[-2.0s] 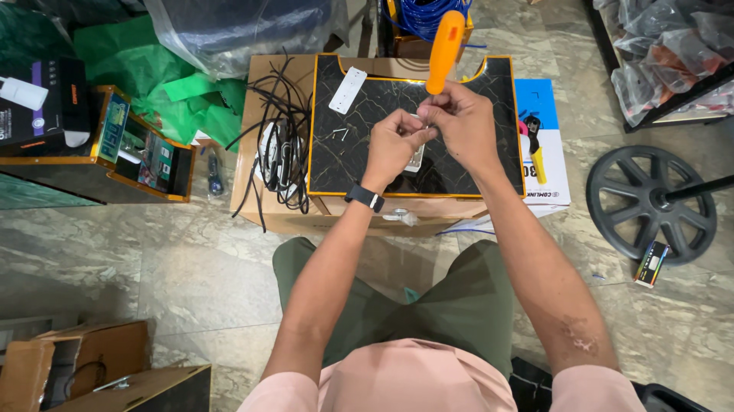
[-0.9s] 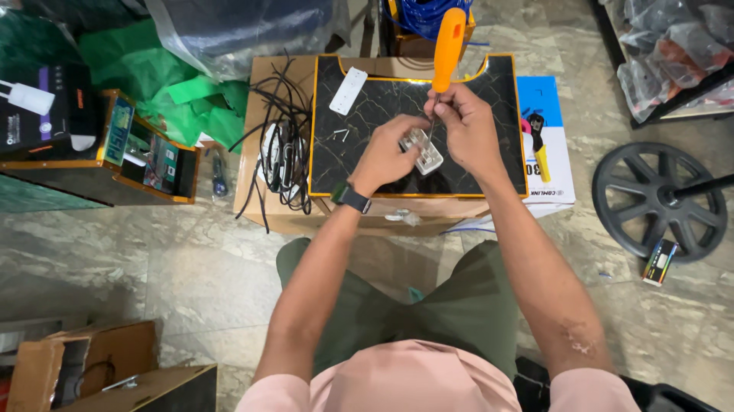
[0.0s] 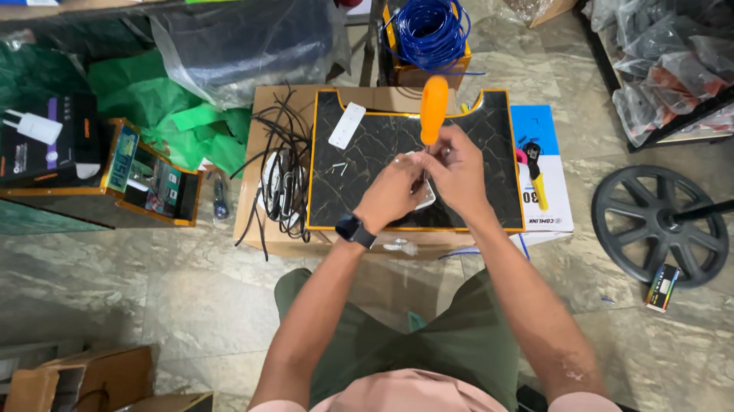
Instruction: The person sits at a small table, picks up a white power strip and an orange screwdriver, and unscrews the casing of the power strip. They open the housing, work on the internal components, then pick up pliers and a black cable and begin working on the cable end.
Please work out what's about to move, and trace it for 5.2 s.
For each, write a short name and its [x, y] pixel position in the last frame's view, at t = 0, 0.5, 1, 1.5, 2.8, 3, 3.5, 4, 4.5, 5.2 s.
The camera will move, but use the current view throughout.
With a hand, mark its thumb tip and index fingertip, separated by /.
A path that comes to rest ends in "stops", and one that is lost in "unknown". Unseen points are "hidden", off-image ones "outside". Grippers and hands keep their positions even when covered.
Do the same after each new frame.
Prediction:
orange-handled screwdriver: [430, 130] [426, 120] [437, 114] [480, 103] [437, 126] [438, 125] [436, 121] [428, 138] [429, 143] [429, 134]
white power strip housing: [423, 192] [424, 191] [423, 188] [416, 173] stops
left hand: [422, 188]/[418, 180] [424, 187]/[419, 178] [426, 177]/[418, 161] [407, 160]/[407, 149] [421, 200]/[419, 168] [421, 199]/[419, 165] [419, 199]/[420, 164] [431, 199]/[421, 168] stops
right hand: [418, 153]/[426, 142] [422, 148]/[420, 143] [429, 140]/[427, 134] [460, 134]/[458, 125] [420, 127]/[420, 131] [423, 127]/[422, 130] [422, 131]/[424, 120] [411, 125]/[436, 85] [423, 114]/[437, 95] [437, 105]/[443, 86]

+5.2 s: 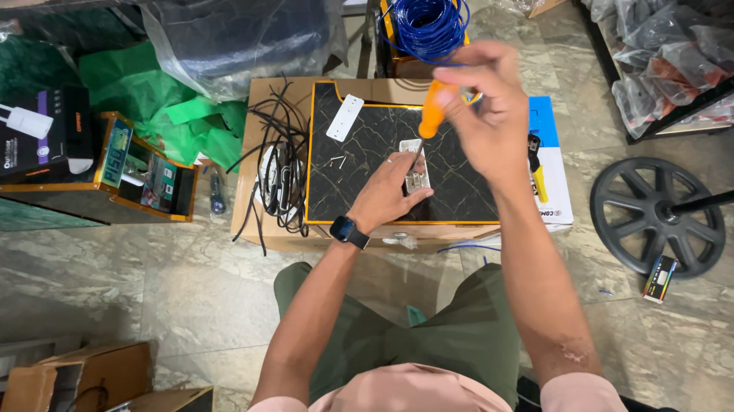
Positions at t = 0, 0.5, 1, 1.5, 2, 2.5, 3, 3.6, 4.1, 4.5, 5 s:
orange-handled screwdriver: [429, 127] [430, 133] [432, 132] [429, 126] [438, 123] [442, 125] [433, 122] [429, 108] [461, 98] [497, 96] [509, 119]
left hand: [429, 194]/[421, 159] [431, 193]/[420, 150] [430, 192]/[416, 149] [429, 191]/[416, 150] [429, 191]/[417, 151] [429, 192]/[418, 153] [418, 170]/[413, 159] [403, 176]/[414, 156] [409, 168]/[410, 156] [384, 172]/[389, 161] [439, 181]/[433, 150]
right hand: [437, 98]/[444, 77] [429, 106]/[434, 78] [426, 96]/[441, 66] [441, 88]/[448, 61] [456, 93]/[451, 63] [443, 96]/[457, 67] [409, 137]/[417, 116] [419, 148]/[415, 128] [432, 133]/[430, 119] [460, 127]/[464, 117] [477, 142]/[484, 126]

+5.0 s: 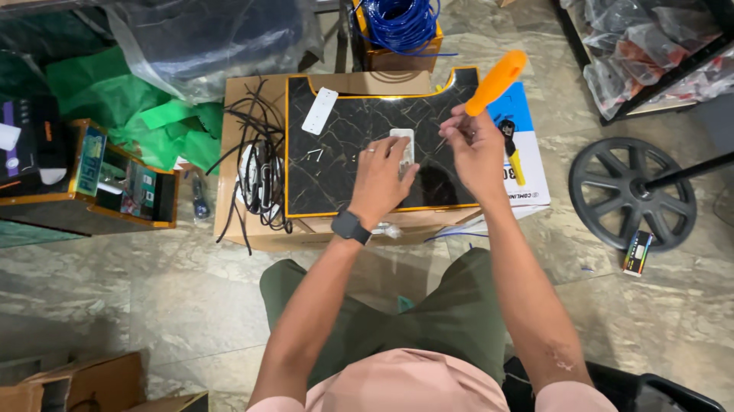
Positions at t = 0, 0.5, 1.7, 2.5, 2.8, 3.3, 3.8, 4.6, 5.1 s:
white power strip housing: [404, 153] [424, 155] [422, 143] [422, 144] [422, 145] [423, 149] [425, 150] [428, 152] [431, 151]
left hand: [415, 169]/[407, 139] [427, 170]/[425, 139] [434, 160]/[437, 131] [432, 165]/[437, 131] [431, 167]/[435, 129] [429, 163]/[414, 118] [429, 164]/[419, 121] [430, 165]/[430, 130] [429, 165]/[431, 133]
right hand: [449, 129]/[454, 113] [466, 115]/[481, 94] [443, 113]/[467, 88] [466, 90]/[484, 61] [481, 82]/[479, 60] [472, 91]/[473, 77] [470, 87]/[472, 68] [470, 78]/[493, 52] [475, 70]/[505, 49]

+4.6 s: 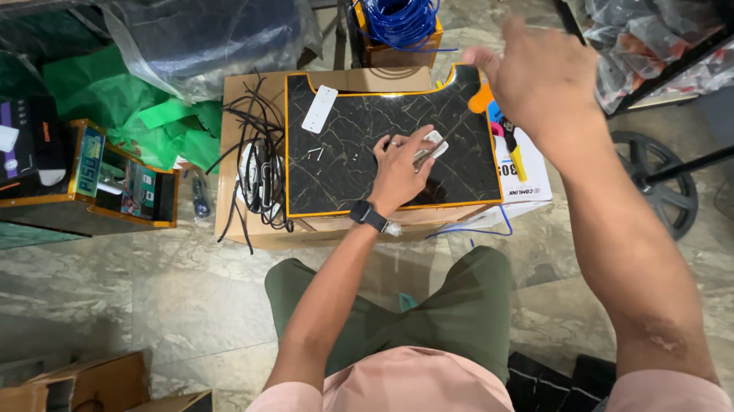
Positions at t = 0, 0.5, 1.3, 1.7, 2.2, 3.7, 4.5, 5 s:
orange-handled screwdriver: [478, 103] [477, 101] [466, 101] [463, 84] [461, 71] [468, 88] stops
left hand: [430, 163]/[431, 128] [430, 163]/[431, 131] [443, 143]/[450, 122] [458, 142]/[440, 131] [416, 140]/[423, 122] [381, 139]/[383, 140] [427, 153]/[443, 117] [426, 157]/[444, 125]
right hand: [471, 75]/[494, 49] [476, 67]/[507, 46] [447, 85]/[466, 51] [453, 83]/[484, 41] [466, 48]/[488, 21] [473, 68]/[498, 48] stops

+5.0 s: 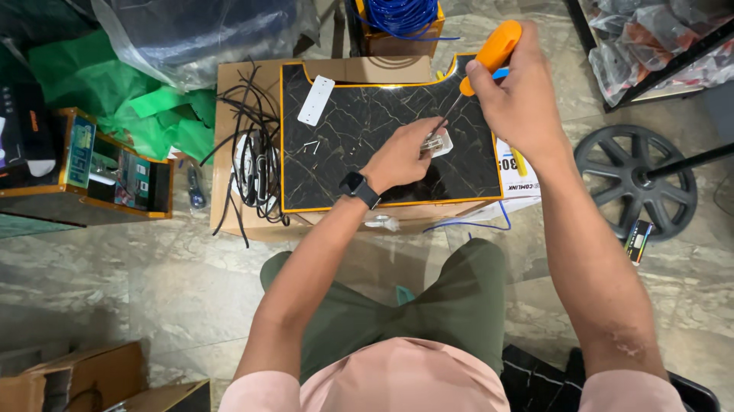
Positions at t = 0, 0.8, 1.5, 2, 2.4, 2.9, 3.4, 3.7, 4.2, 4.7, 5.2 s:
orange-handled screwdriver: [469, 85] [458, 86] [456, 86] [473, 82] [472, 84] [450, 75] [453, 72] [454, 66] [470, 85] [494, 75] [437, 62]
left hand: [424, 153]/[443, 120] [426, 152]/[442, 118] [427, 156]/[445, 113] [427, 148]/[444, 109] [449, 122]/[450, 112] [451, 125]/[442, 114] [450, 120]/[431, 123] [445, 115]/[449, 95] [452, 124]/[431, 121] [415, 117]/[427, 96] [343, 128]/[346, 121]
right hand: [474, 62]/[501, 39] [458, 82]/[479, 31] [463, 85]/[460, 66] [479, 61]/[485, 26] [471, 58]/[498, 3] [434, 101]/[440, 90] [430, 106]/[437, 95] [444, 98]/[448, 75] [438, 104]/[441, 101] [453, 88]/[455, 90] [413, 81]/[412, 86]

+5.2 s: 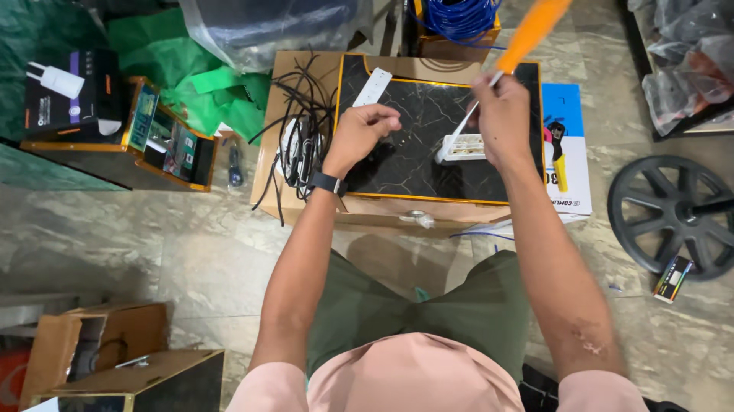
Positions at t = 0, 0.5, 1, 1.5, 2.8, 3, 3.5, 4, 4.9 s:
orange-handled screwdriver: [506, 64] [436, 119] [433, 124] [427, 111] stops
white power strip housing: [468, 148] [468, 148] [468, 148] [468, 148] [468, 148] [468, 148] [468, 148] [468, 148] [473, 77]
black and gray pliers: [298, 153] [298, 153] [298, 153] hidden [291, 114] [268, 94] [292, 88] [494, 44] [517, 120]
left hand: [396, 121]/[399, 115] [401, 126]/[402, 118] [402, 120]/[404, 113] [340, 83]/[344, 76] [293, 119]/[290, 121] [287, 95]/[275, 102] [319, 98]/[303, 110] [497, 60]/[501, 55] [474, 59]/[470, 58]
right hand: [474, 82]/[471, 88] [434, 133]/[448, 119] [427, 140]/[441, 129] [411, 123]/[420, 124] [373, 133]/[374, 123] [389, 127]/[391, 116] [416, 126]/[417, 120] [486, 98]/[502, 49] [501, 143]/[507, 148]

